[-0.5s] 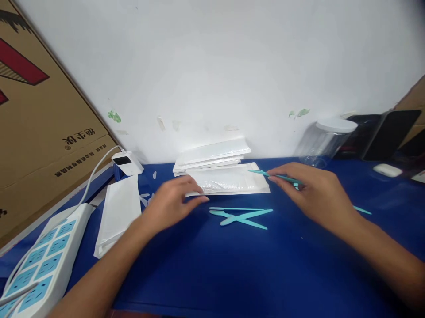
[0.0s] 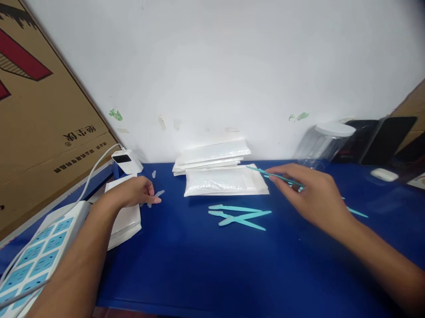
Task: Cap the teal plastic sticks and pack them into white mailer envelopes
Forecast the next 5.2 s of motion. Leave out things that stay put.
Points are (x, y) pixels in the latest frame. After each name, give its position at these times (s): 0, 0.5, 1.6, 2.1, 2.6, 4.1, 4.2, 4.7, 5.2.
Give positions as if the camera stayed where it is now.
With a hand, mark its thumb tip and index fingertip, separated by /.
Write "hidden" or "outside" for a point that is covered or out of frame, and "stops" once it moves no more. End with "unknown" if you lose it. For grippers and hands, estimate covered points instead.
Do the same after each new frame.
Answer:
teal plastic stick: (278, 177) (275, 178) (252, 197) (252, 200) (250, 204) (244, 209) (244, 209) (244, 209) hidden
teal plastic stick: hidden hidden hidden hidden hidden (311, 199) (312, 201) (267, 194) (254, 198)
small clear plastic cap: (159, 193) (175, 190) (218, 195) (220, 198) (218, 203) hidden hidden hidden hidden
small clear plastic cap: hidden hidden (153, 202) (153, 202) (153, 202) (164, 189) (170, 186) (210, 186) (216, 190)
left hand: (164, 202)/(152, 201) (178, 192)/(172, 192) (212, 193)/(213, 194) (215, 196)/(215, 196) (218, 200)/(218, 201) (172, 183)/(169, 184) (176, 179)/(175, 178) (208, 184)/(206, 185) (214, 189)/(213, 191)
right hand: (275, 178)/(267, 175) (272, 180)/(265, 176) (255, 199)/(252, 202) (255, 201)/(251, 205) (251, 205)/(247, 208) (308, 197)/(309, 202) (308, 197)/(309, 203) (269, 194)/(271, 197) (255, 198)/(255, 202)

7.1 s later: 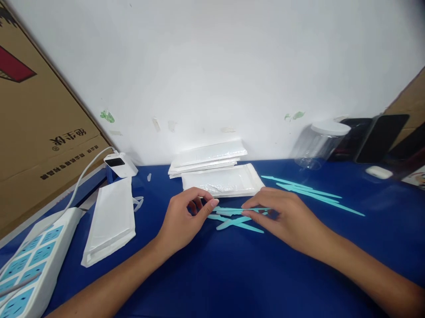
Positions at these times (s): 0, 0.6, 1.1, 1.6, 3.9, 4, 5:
white bubble mailer envelope: (222, 181) (222, 181) (222, 181) (222, 181) hidden (225, 202) (226, 180)
bunch of teal plastic sticks: (236, 220) (233, 220) (232, 228) (234, 241) (306, 188) (304, 187) (278, 177)
left hand: (219, 203)/(215, 204) (229, 235)/(228, 211) (231, 232)/(238, 217) (232, 230)/(243, 215) unknown
right hand: (246, 215)/(243, 216) (237, 227)/(242, 219) (243, 231)/(249, 234) (226, 250)/(220, 246) (274, 183)/(264, 191) (274, 181)/(265, 190) (271, 181)/(264, 181)

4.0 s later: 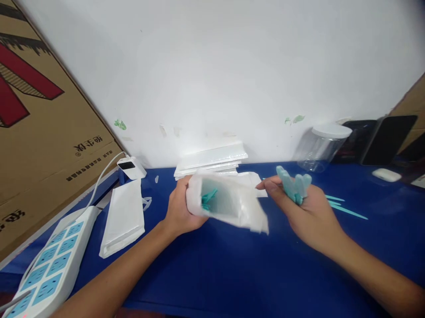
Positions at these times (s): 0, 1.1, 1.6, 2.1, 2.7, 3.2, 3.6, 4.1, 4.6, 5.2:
white bubble mailer envelope: (124, 217) (124, 217) (125, 216) (128, 214) (222, 180) (232, 213) (216, 206) (217, 218) (220, 215) (229, 201)
white bubble mailer envelope: (224, 201) (227, 181) stops
bunch of teal plastic sticks: (294, 187) (275, 178) (276, 179) (274, 180) (280, 183) (273, 183) (253, 196) (262, 216) (255, 206) (253, 196)
left hand: (208, 205)/(198, 179) (163, 186)/(153, 189) unknown
right hand: (266, 182)/(261, 190) (269, 181)/(262, 181) (269, 182)/(263, 183) (258, 185)/(259, 194) (263, 205)/(275, 203) (261, 198)/(260, 195) (263, 197)/(263, 205) (253, 214)/(248, 218) (256, 213)/(244, 208) (247, 224)/(251, 231)

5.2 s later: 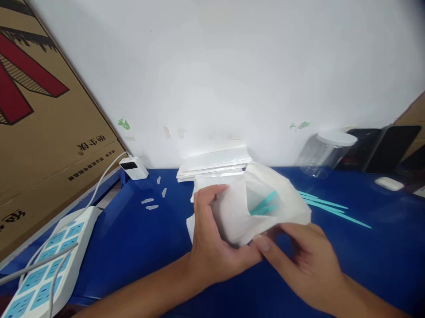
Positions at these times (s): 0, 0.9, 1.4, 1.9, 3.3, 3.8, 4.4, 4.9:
white bubble mailer envelope: (242, 210) (243, 198) (225, 241) (223, 247) stops
teal plastic stick: hidden hidden (313, 202) (311, 199) (257, 192) (258, 192) (249, 205) (273, 200)
small clear plastic cap: (164, 192) (164, 192) (164, 192) (164, 192) (218, 196) (221, 195) (226, 204) hidden
left hand: (261, 237)/(221, 188) (210, 186)/(210, 206) (226, 215)/(227, 225) (160, 183)/(152, 186) (214, 189)/(212, 196) (218, 192)/(213, 201) (225, 203)/(217, 209) (165, 203)/(162, 196)
right hand: (258, 234)/(263, 241) (273, 213)/(267, 213) (312, 201)/(321, 201) (300, 190)/(318, 201) (267, 195)/(266, 190) (265, 195)/(265, 190) (254, 206)/(253, 206) (268, 200)/(269, 206)

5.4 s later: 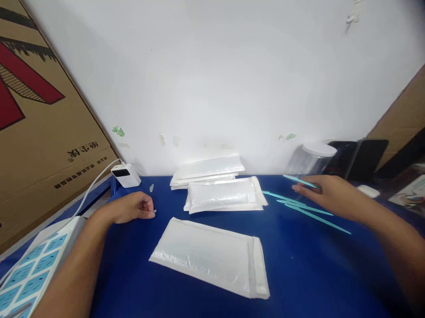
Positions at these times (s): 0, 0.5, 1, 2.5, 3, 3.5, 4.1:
teal plastic stick: (302, 182) (301, 194) (284, 194) (273, 202) (273, 201) (261, 204) (241, 216)
teal plastic stick: (304, 207) (303, 207) (276, 196) (240, 210) (248, 214) (239, 211) (243, 225)
small clear plastic cap: (153, 212) (191, 192) (199, 204) (216, 213) (222, 225) (217, 216) (225, 223)
left hand: (158, 219)/(149, 217) (193, 193)/(193, 190) (201, 197)/(200, 200) (214, 212)/(210, 216) (225, 224)/(218, 228) (218, 214)/(212, 220) (226, 221)/(218, 227)
right hand: (293, 187)/(301, 193) (310, 206)/(312, 211) (272, 205)/(278, 209) (251, 208)/(249, 206) (249, 209)/(244, 208) (250, 214)/(254, 185) (249, 219)/(247, 224)

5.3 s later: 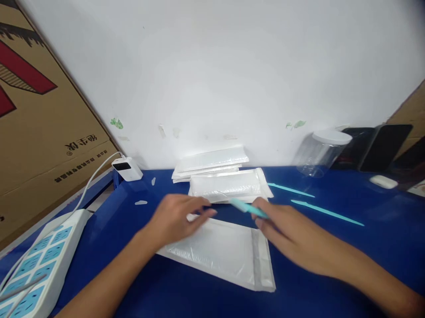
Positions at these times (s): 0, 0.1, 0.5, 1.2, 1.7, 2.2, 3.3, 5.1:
teal plastic stick: (251, 208) (277, 190) (313, 186) (286, 187) (275, 197) (277, 194) (251, 218) (302, 168)
teal plastic stick: (252, 210) (277, 191) (314, 187) (287, 189) (275, 199) (278, 196) (252, 220) (303, 169)
teal plastic stick: (328, 212) (327, 212) (326, 212) (278, 206) (255, 212) (259, 211) (252, 222) (304, 171)
teal plastic stick: (292, 190) (292, 190) (292, 190) (292, 190) (292, 190) (292, 190) (292, 190) (294, 171)
small clear plastic cap: (141, 202) (141, 203) (140, 205) (210, 197) (222, 207) (225, 208) (228, 219) hidden
small clear plastic cap: (153, 181) (153, 181) (153, 181) (153, 181) (153, 181) (153, 181) (153, 181) (175, 173)
left hand: (210, 210)/(207, 208) (182, 196)/(179, 191) (154, 206)/(145, 202) (211, 196)/(207, 195) (220, 208)/(216, 206) (222, 209)/(217, 208) (227, 219)/(229, 219) (179, 173)/(174, 170)
right hand: (258, 218)/(259, 224) (271, 200)/(274, 204) (313, 199)/(320, 201) (274, 208)/(278, 208) (260, 212)/(260, 216) (262, 212)/(268, 220) (247, 223)/(254, 233) (290, 173)/(295, 184)

